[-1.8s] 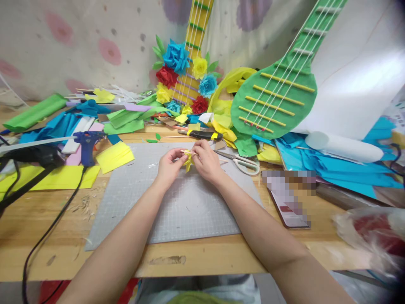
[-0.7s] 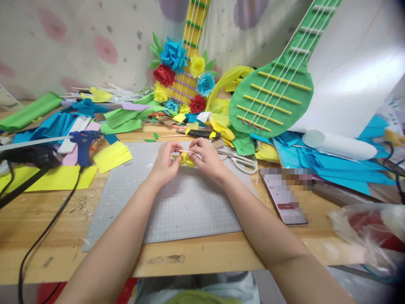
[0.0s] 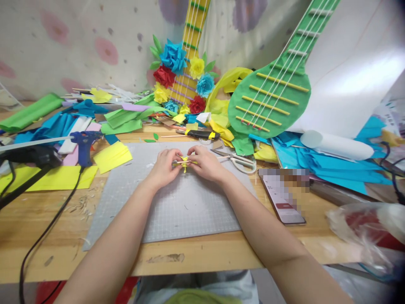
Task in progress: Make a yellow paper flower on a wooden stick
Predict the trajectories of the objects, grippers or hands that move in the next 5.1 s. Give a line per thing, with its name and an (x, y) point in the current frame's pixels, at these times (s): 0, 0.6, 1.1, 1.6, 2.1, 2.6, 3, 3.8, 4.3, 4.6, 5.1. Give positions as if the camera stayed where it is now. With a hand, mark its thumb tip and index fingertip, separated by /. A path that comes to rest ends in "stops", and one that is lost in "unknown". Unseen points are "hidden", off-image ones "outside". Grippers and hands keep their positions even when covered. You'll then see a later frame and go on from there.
thin wooden stick: (205, 160) (206, 161) (206, 157) (207, 158) (207, 159) (208, 161) (204, 162) (194, 162) stops
left hand: (181, 166)/(182, 158) (183, 165)/(182, 155) (185, 165)/(179, 151) (186, 165)/(176, 148) (186, 164)/(181, 152) (185, 164)/(182, 153) (185, 165)/(184, 163) stops
right hand: (187, 164)/(185, 164) (187, 164)/(187, 166) (193, 157)/(193, 157) (197, 159)/(198, 160) (198, 160)/(199, 161) (194, 163)/(198, 164) (189, 163)/(199, 165) (191, 164)/(189, 160) (189, 163)/(188, 163) stops

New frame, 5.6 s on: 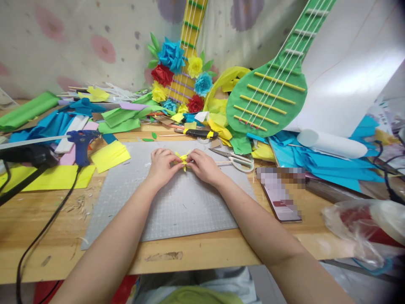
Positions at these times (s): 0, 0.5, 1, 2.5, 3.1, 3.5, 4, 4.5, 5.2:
thin wooden stick: (192, 164) (193, 163) (200, 163) (201, 162) (201, 162) (202, 163) (201, 163) (203, 165) (204, 165)
left hand: (185, 164)/(181, 164) (183, 161)/(181, 162) (185, 158)/(183, 161) (182, 157)/(177, 157) (181, 158)/(181, 157) (178, 155)/(178, 156) (181, 158)/(180, 156) (183, 160)/(181, 161) (182, 160)/(181, 160)

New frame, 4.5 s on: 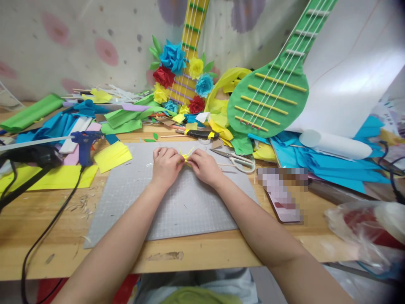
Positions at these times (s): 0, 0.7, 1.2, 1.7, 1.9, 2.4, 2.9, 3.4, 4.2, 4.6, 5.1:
yellow paper flower: (186, 157) (186, 160) (184, 159) (185, 155) (185, 153) (183, 152) stops
right hand: (189, 162)/(187, 164) (189, 160)/(188, 160) (188, 162)/(186, 162) (189, 158)/(190, 160) (189, 157)/(189, 160) (185, 157)/(186, 159) (187, 156)/(184, 157) (185, 157)/(183, 158) (191, 154)/(188, 154) (189, 154)/(187, 154) (190, 153)/(190, 152)

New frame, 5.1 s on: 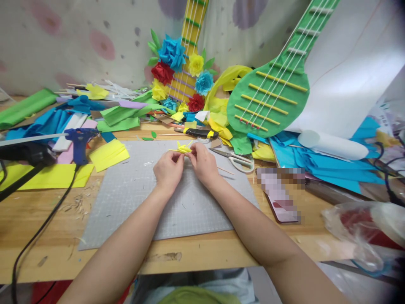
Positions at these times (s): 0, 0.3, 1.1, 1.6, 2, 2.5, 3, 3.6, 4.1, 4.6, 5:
yellow paper flower: (184, 149) (173, 147) (180, 153) (180, 150) (181, 148) (183, 145) (183, 147) (182, 147) (183, 149) (185, 149) (185, 152)
thin wooden stick: (209, 163) (211, 160) (212, 162) (200, 167) (202, 159) (204, 159) (204, 159) stops
left hand: (182, 155)/(181, 156) (169, 151)/(170, 150) (176, 158)/(170, 161) (176, 157)/(172, 155) (179, 155)/(173, 153) (176, 158)/(182, 152) (180, 159)/(184, 155) (181, 158)/(184, 157) (179, 160)/(182, 158) (182, 159)/(184, 156) (181, 157)/(184, 154)
right hand: (189, 152)/(189, 151) (194, 154)/(194, 152) (198, 153)/(196, 152) (185, 159)/(183, 155) (189, 156)/(184, 154) (186, 157)/(185, 156) (186, 158)/(186, 158) (184, 160)/(188, 159) (187, 160)/(188, 160) (186, 158)/(186, 159) (188, 157)/(187, 159)

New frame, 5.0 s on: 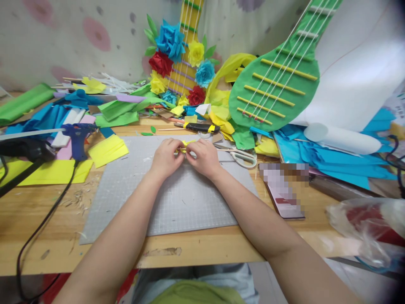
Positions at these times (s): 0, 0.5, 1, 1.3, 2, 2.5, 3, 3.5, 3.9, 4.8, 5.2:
left hand: (180, 152)/(184, 149) (180, 152)/(184, 150) (180, 152)/(184, 149) (181, 151)/(184, 149) (177, 154)/(181, 152) stops
right hand: (187, 152)/(186, 154) (187, 152)/(186, 151) (188, 152)/(186, 152) (187, 151)/(185, 151) (185, 153)/(185, 154) (185, 155)/(184, 152) (185, 155)/(182, 153) (184, 154)/(182, 153) (184, 152)/(183, 152) (191, 145)/(187, 145) (186, 148)/(184, 148)

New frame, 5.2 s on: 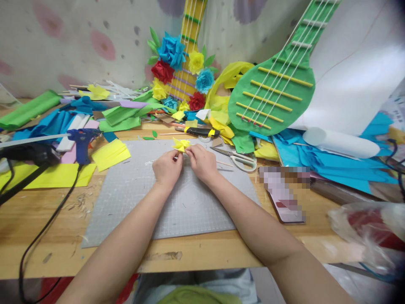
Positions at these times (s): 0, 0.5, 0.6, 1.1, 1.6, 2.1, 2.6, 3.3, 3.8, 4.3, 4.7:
yellow paper flower: (182, 146) (180, 147) (180, 148) (182, 152) (183, 148) (185, 149) (186, 152) (183, 155) stops
thin wooden stick: (206, 163) (205, 162) (205, 162) (204, 153) (199, 128) (200, 128) (204, 133) (203, 155) (202, 154) (201, 156) (201, 158)

